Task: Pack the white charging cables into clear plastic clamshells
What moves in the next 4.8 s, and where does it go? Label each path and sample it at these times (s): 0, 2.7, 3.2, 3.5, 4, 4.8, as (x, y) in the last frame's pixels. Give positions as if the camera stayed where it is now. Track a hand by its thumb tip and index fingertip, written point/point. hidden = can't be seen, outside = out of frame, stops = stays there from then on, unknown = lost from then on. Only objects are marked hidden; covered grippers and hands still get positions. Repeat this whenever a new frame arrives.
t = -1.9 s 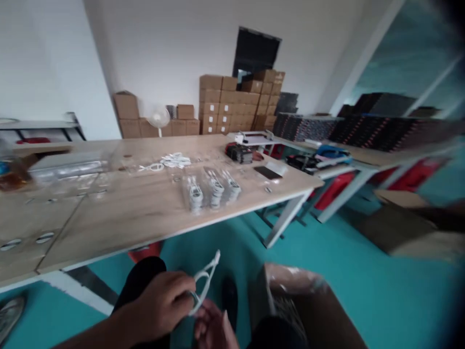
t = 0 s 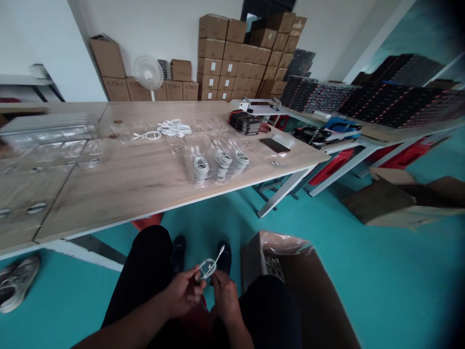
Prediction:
coiled white charging cable: (209, 267) (225, 270) (231, 271) (224, 269) (218, 290) (210, 289)
clear plastic clamshell: (39, 205) (216, 253) (214, 262) (204, 266) (201, 267) (205, 274)
left hand: (201, 264)/(197, 278) (232, 303)/(218, 310) (220, 300)/(220, 282) (200, 255)/(198, 249) (201, 260)/(206, 258) (202, 265)/(200, 247)
right hand: (212, 273)/(206, 277) (232, 267)/(224, 265) (219, 273)/(224, 272) (220, 267)/(220, 268) (216, 272)/(213, 283) (207, 270)/(208, 280)

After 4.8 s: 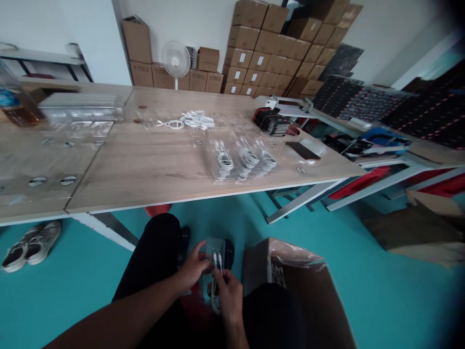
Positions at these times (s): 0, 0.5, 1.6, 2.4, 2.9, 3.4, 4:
coiled white charging cable: (217, 286) (211, 277) (210, 280) (205, 283) (198, 272) (200, 268) (198, 281)
clear plastic clamshell: (212, 270) (209, 272) (209, 269) (206, 275) (197, 267) (197, 262) (197, 273)
left hand: (211, 261)/(209, 243) (214, 253)/(210, 258) (213, 256)/(209, 254) (213, 260)/(210, 260) (203, 245)/(198, 250) (197, 239)/(194, 243) (208, 255)/(202, 259)
right hand: (216, 267)/(214, 277) (209, 264)/(207, 275) (219, 266)/(215, 268) (212, 269)/(206, 273) (208, 276)/(204, 277) (208, 271)/(208, 266) (204, 270)/(204, 263)

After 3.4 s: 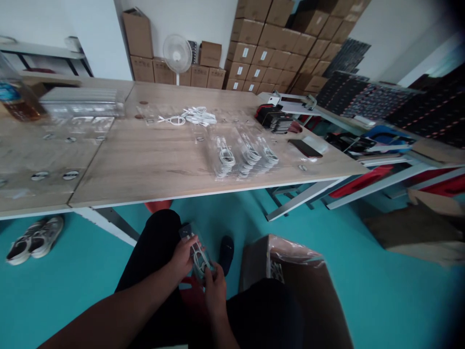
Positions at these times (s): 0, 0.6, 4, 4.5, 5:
coiled white charging cable: (201, 263) (198, 276) (229, 151) stops
clear plastic clamshell: (198, 257) (198, 268) (229, 148) stops
coiled white charging cable: (174, 120) (174, 120) (178, 121) (183, 133) (227, 295)
left hand: (198, 234)/(194, 239) (208, 250)/(202, 254) (179, 126)/(177, 119) (175, 140)/(180, 139) (219, 287)/(230, 286)

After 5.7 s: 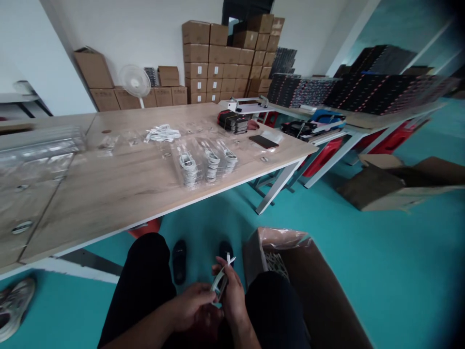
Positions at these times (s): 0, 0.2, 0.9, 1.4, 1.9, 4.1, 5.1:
coiled white charging cable: (220, 281) (214, 276) (215, 274) (210, 272) (212, 279) (225, 270) (213, 292)
clear plastic clamshell: (24, 224) (24, 224) (24, 224) (24, 224) (24, 224) (210, 261) (202, 274)
left hand: (214, 287)/(214, 294) (206, 273)/(207, 286) (203, 269)/(201, 287) (201, 265)/(196, 282) (205, 269)/(201, 289) (223, 304)/(227, 306) (204, 262)/(204, 266)
right hand: (226, 262)/(219, 258) (220, 263)/(216, 264) (226, 262)/(218, 262) (212, 275)/(207, 280) (214, 272)/(214, 273) (216, 276)/(219, 277) (210, 273)/(207, 280)

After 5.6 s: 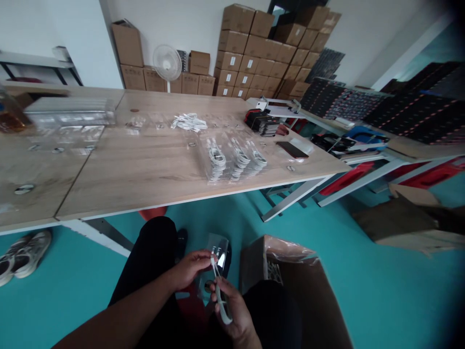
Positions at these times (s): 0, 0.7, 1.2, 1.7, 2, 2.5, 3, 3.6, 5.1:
coiled white charging cable: (220, 294) (212, 277) (208, 281) (201, 281) (198, 278) (201, 272) (206, 275) (204, 279) (197, 267)
clear plastic clamshell: (214, 268) (206, 270) (207, 272) (201, 269) (196, 267) (200, 263) (205, 267) (205, 270) (195, 262)
left hand: (213, 259)/(216, 260) (208, 254)/(207, 254) (208, 254)/(208, 253) (203, 248)/(202, 252) (199, 245)/(199, 249) (203, 247)/(200, 248) (208, 255)/(209, 247) (211, 258)/(209, 255) (196, 242)/(193, 241)
right hand: (217, 276)/(216, 280) (210, 269)/(208, 277) (208, 263)/(206, 273) (199, 261)/(198, 270) (198, 260)/(196, 265) (207, 264)/(204, 263) (214, 264)/(210, 267) (212, 267)/(207, 274) (202, 274)/(196, 275)

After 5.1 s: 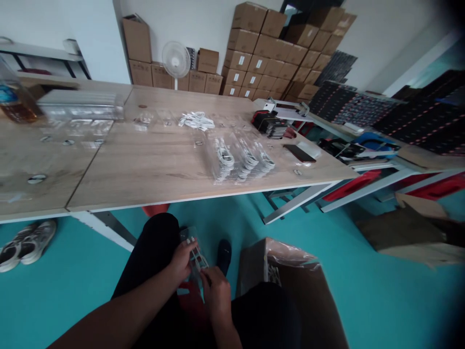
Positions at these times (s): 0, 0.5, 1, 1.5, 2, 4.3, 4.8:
coiled white charging cable: (199, 266) (201, 273) (201, 281) (215, 269) (212, 267) (202, 175) (202, 175)
clear plastic clamshell: (197, 260) (201, 267) (201, 273) (216, 264) (214, 265) (201, 172) (201, 172)
coiled white charging cable: hidden hidden hidden hidden hidden (190, 122) (170, 118)
left hand: (199, 240)/(195, 240) (208, 250)/(206, 247) (211, 256)/(207, 259) (213, 276)/(213, 242) (207, 284)/(212, 247) (185, 124)/(187, 123) (158, 106)/(163, 109)
right hand: (204, 272)/(198, 273) (198, 285)/(198, 286) (205, 271)/(203, 283) (220, 266)/(214, 268) (216, 266)/(211, 264) unknown

